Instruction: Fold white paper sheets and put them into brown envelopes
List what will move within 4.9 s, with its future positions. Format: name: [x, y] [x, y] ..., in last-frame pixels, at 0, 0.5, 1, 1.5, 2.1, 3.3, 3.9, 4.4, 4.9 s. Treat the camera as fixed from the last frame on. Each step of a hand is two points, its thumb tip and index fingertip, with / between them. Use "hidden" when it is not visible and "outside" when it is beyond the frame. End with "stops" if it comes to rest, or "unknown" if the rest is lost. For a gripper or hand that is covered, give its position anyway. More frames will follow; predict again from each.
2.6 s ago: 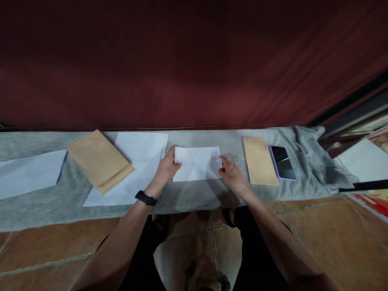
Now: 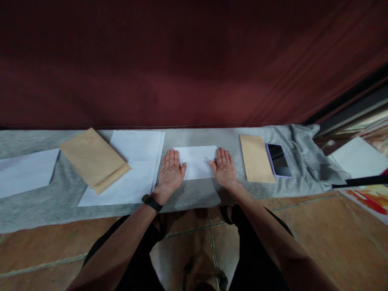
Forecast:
left hand: [183, 165]/[176, 152] [191, 165]/[189, 152] [193, 162]/[194, 150] [189, 159]/[185, 148] [188, 160]/[177, 149] [194, 178]/[192, 164] [187, 175]/[181, 160] [182, 171]/[173, 158] [197, 172]/[196, 159]
right hand: [210, 162]/[218, 151] [203, 161]/[206, 149] [194, 159]/[195, 150] [199, 157]/[203, 147] [206, 158]/[213, 148] [199, 173]/[200, 160] [211, 169]/[213, 157] [218, 166]/[221, 155] [199, 170]/[198, 158]

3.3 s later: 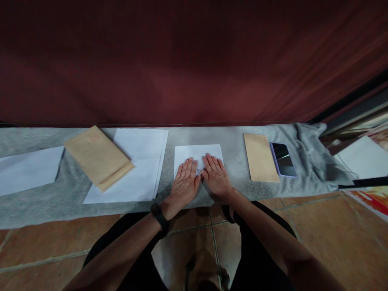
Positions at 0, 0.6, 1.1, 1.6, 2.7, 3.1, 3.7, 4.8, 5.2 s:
left hand: [198, 177]/[195, 162] [191, 173]/[184, 159] [186, 169]/[176, 157] [200, 171]/[200, 157] [203, 169]/[198, 155] [198, 166]/[193, 154] [192, 161]/[183, 150] [197, 160]/[197, 149] [196, 157]/[196, 147]
right hand: [203, 171]/[204, 158] [214, 168]/[217, 155] [222, 165]/[224, 154] [202, 169]/[201, 157] [206, 164]/[209, 152] [208, 163]/[213, 151] [213, 160]/[220, 150] [198, 156]/[199, 149] [198, 155]/[202, 146]

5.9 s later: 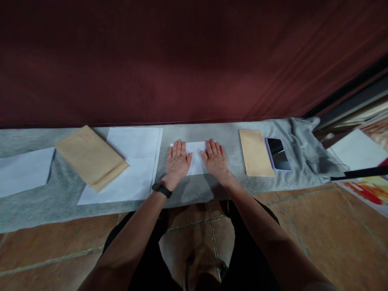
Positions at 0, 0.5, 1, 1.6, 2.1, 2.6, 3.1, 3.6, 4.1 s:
left hand: [190, 154]/[183, 143] [187, 156]/[177, 145] [185, 158]/[175, 147] [192, 169]/[190, 155] [193, 167]/[185, 152] [191, 166]/[181, 151] [191, 166]/[181, 151] [196, 172]/[197, 157] [194, 170]/[194, 156]
right hand: [202, 152]/[207, 142] [207, 153]/[213, 142] [208, 155]/[216, 144] [194, 169]/[197, 155] [199, 166]/[203, 152] [205, 164]/[210, 151] [212, 160]/[216, 148] [195, 168]/[196, 155] [196, 168]/[198, 154]

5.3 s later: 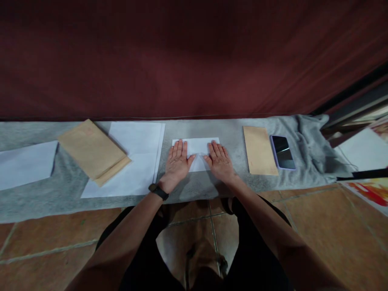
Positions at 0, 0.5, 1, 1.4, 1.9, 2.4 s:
left hand: [193, 156]/[185, 143] [191, 154]/[181, 141] [190, 153]/[179, 141] [190, 152]/[181, 141] [196, 153]/[197, 141] [194, 150]/[193, 140]
right hand: [205, 157]/[210, 145] [208, 155]/[214, 143] [210, 153]/[217, 142] [212, 150]/[218, 140] [196, 150]/[198, 142] [199, 149]/[203, 139]

